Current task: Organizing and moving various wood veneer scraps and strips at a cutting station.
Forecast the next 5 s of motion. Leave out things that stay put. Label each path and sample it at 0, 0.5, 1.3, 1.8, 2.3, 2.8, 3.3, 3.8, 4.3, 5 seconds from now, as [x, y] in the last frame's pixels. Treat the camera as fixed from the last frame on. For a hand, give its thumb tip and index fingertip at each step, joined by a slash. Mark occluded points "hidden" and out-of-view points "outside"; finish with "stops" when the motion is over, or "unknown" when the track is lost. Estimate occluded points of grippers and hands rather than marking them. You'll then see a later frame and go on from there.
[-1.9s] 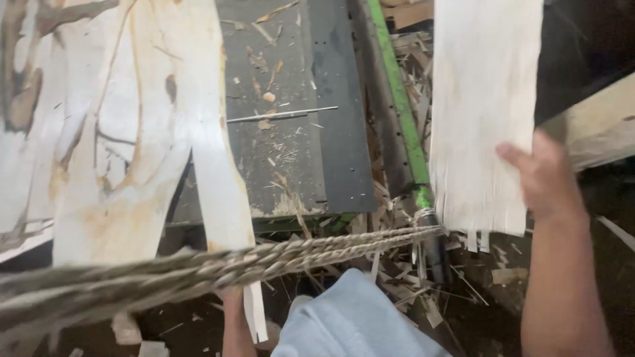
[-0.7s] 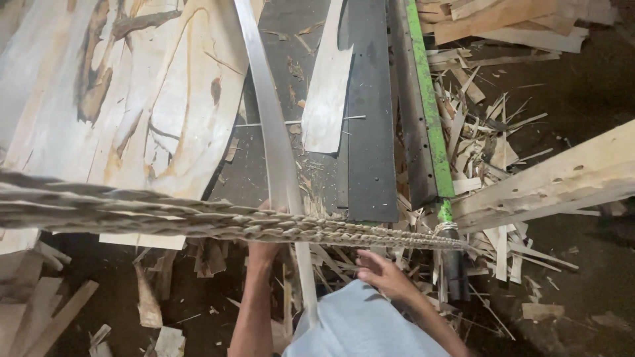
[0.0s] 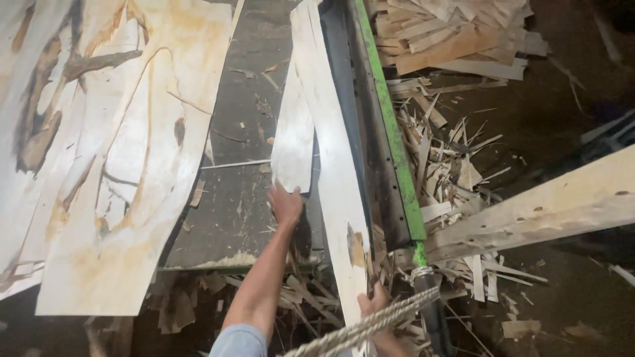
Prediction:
long veneer strip with brown-stained edge: [335, 164] [348, 157] [326, 173] [325, 175] [331, 176] [328, 176] [329, 173] [326, 168] [326, 176] [335, 171]
veneer strip with curved notch: [293, 109] [298, 95] [202, 160] stops
green cutter blade arm with black handle: [393, 139] [393, 139] [393, 139] [393, 139] [393, 139] [393, 139] [393, 139] [393, 139] [376, 154] [372, 159]
left hand: [299, 189]/[276, 181] [285, 172]/[269, 168] [266, 260]/[257, 253] [317, 285]/[316, 271] [322, 277]/[321, 264] [321, 285]/[320, 272] [322, 285]/[314, 259] [325, 291]/[315, 266] [322, 285]/[315, 263] [333, 288]/[330, 266]
right hand: [362, 293]/[371, 280] [361, 298]/[362, 287] [330, 278]/[326, 270] [350, 287]/[354, 276] [344, 285]/[350, 275] [344, 253]/[348, 252] [381, 279]/[388, 272] [358, 260]/[363, 255] [415, 299]/[396, 290] [394, 334]/[403, 325]

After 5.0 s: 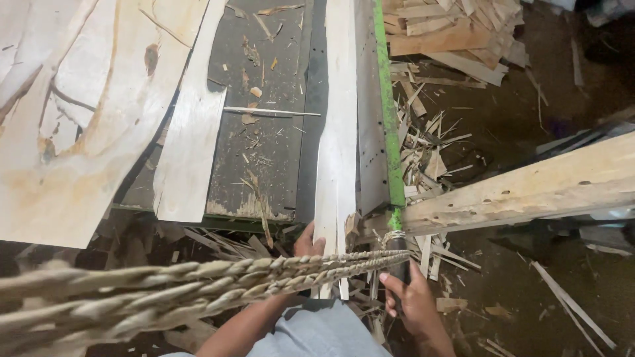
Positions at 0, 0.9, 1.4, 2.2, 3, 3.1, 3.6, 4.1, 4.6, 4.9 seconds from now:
long veneer strip with brown-stained edge: [339, 129] [339, 123] [326, 118] [321, 98] [333, 130] [334, 132] [338, 128] [335, 124] [335, 132] [336, 132]
green cutter blade arm with black handle: [389, 114] [380, 123] [377, 119] [392, 122] [406, 111] [405, 112] [385, 113] [374, 121] [374, 134] [363, 144]
left hand: [321, 239]/[320, 220] [326, 212]/[324, 195] [310, 204]/[299, 185] [304, 201]/[305, 178] [323, 237]/[321, 221] [325, 238]/[322, 223] [335, 230]/[331, 218] [333, 217]/[332, 204] [333, 214]/[332, 202] [332, 208]/[328, 199]
right hand: [382, 276]/[389, 270] [382, 270]/[388, 254] [366, 266]/[378, 250] [369, 268]/[382, 250] [390, 267]/[398, 247] [389, 268]/[398, 247] [375, 268]/[388, 250] [368, 265]/[380, 250] [381, 266]/[389, 253] [358, 272]/[367, 257]

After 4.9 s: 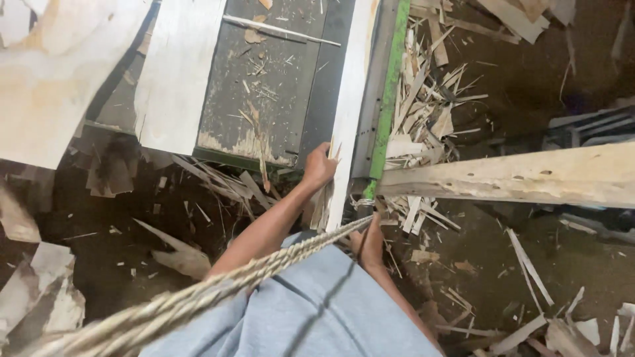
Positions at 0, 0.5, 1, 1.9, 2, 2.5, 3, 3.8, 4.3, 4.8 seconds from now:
long veneer strip with brown-stained edge: [354, 69] [356, 67] [356, 75] [341, 87] [329, 70] [187, 3] [170, 81] [132, 34] [284, 49] [282, 51]
green cutter blade arm with black handle: [389, 89] [425, 95] [425, 95] [425, 95] [425, 95] [425, 95] [433, 84] [413, 64] [419, 60] [424, 67]
left hand: [336, 158]/[333, 146] [330, 149]/[336, 145] [334, 151]/[335, 156] [343, 137]/[340, 124] [338, 110]/[332, 101] [262, 60]/[254, 52] [293, 104]/[287, 102] [300, 126]/[293, 121] [294, 175]/[293, 170] [285, 163]/[278, 143]
right hand: [354, 227]/[365, 213] [358, 221]/[363, 206] [332, 179]/[336, 176] [344, 229]/[341, 219] [340, 233]/[338, 223] [394, 183]/[400, 170] [387, 223]/[412, 187] [368, 219]/[383, 205] [378, 221]/[386, 205] [378, 223]/[388, 210]

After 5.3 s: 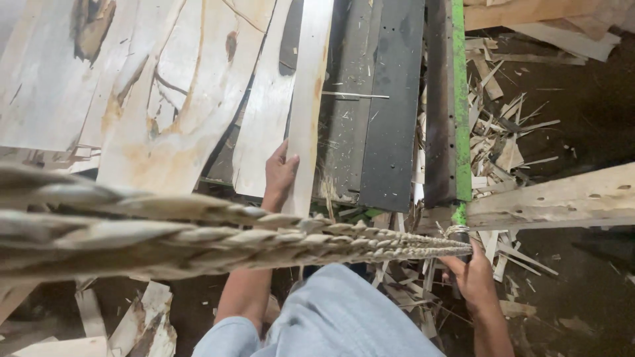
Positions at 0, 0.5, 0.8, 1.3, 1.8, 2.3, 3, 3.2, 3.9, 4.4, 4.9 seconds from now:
long veneer strip with brown-stained edge: [310, 84] [247, 103] [224, 117] [103, 86] [192, 146] stops
veneer strip with curved notch: [271, 79] [271, 79] [271, 79] [271, 79] [257, 70] [329, 123] [377, 143] [374, 142] [386, 150] [392, 144] [392, 144]
green cutter blade arm with black handle: [461, 109] [459, 97] [457, 89] [457, 89] [457, 89] [457, 89] [457, 89] [467, 99] [462, 92] [457, 91] [442, 105]
left hand: [299, 160]/[293, 140] [293, 186]/[282, 172] [279, 193]/[266, 182] [190, 177]/[152, 166] [247, 166]/[230, 158] [317, 228]/[320, 218] [357, 238]/[353, 207] [357, 237]/[352, 206] [370, 252]/[368, 217] [379, 246]/[379, 216] [383, 253]/[383, 224]
right hand: [443, 256]/[452, 242] [365, 246]/[365, 235] [322, 246]/[322, 247] [247, 222]/[242, 206] [311, 252]/[310, 242] [350, 236]/[350, 231] [402, 251]/[402, 246] [469, 248]/[442, 244] [449, 275]/[456, 241] [441, 268]/[452, 240] [415, 267]/[425, 247]

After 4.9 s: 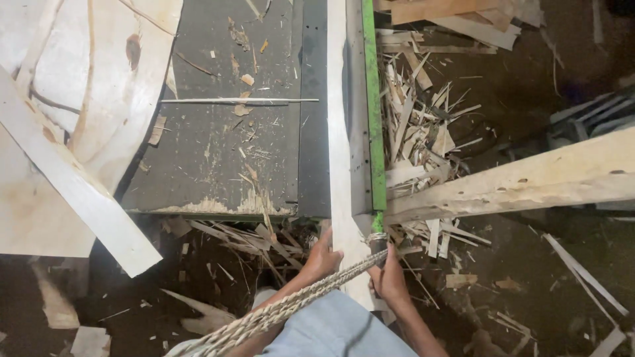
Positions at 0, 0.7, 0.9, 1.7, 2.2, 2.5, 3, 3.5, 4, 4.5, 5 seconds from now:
veneer strip with curved notch: [338, 144] [339, 107] [340, 102] [336, 97] [337, 111] [327, 120] [320, 127] [283, 115] [293, 105] [193, 107] [192, 141]
green cutter blade arm with black handle: [374, 109] [374, 117] [372, 119] [361, 119] [393, 124] [401, 132] [416, 127] [416, 127] [416, 127] [416, 127] [400, 113]
left hand: [340, 254]/[338, 225] [334, 183]/[327, 155] [335, 173]/[329, 146] [335, 168]/[332, 146] [333, 168]/[327, 148] [327, 187]/[318, 169] [328, 206]/[327, 203] [291, 178]/[285, 172] [292, 145]/[288, 130] [230, 121]/[225, 121] [225, 141]/[221, 143]
right hand: [371, 265]/[379, 243] [384, 262]/[394, 235] [380, 260]/[392, 232] [368, 258]/[379, 240] [378, 257]/[391, 237] [379, 244]/[374, 239] [336, 221]/[329, 218] [315, 261]/[311, 255] [334, 256]/[331, 244] [384, 207]/[380, 197] [390, 255]/[414, 211]

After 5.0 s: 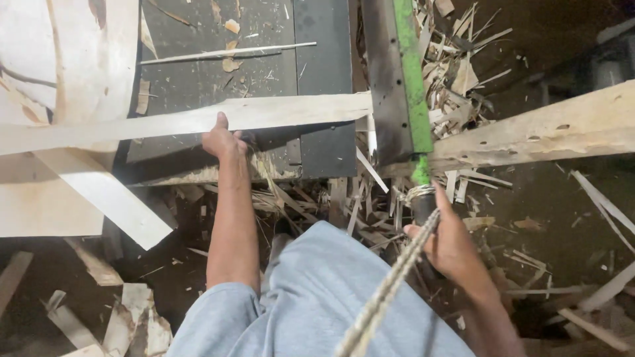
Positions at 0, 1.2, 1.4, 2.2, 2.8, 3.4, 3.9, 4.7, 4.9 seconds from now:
veneer strip with curved notch: [184, 122] [143, 178] [16, 157] [46, 157] hidden hidden hidden hidden hidden
green cutter blade arm with black handle: [412, 74] [364, 22] [373, 17] [414, 64] [365, 73] stops
left hand: [220, 116]/[216, 118] [170, 173]/[146, 160] [79, 163]/[21, 157] [181, 151]/[147, 134] [323, 130]/[315, 115] [314, 132]/[307, 110] [308, 136]/[309, 112] stops
right hand: [407, 231]/[432, 180] [401, 199]/[400, 194] [402, 198]/[402, 194] [390, 220]/[391, 200] [349, 152]/[358, 139] [320, 142]/[326, 133] [331, 148]/[341, 136] [341, 168]/[350, 161] [337, 161]/[337, 163]

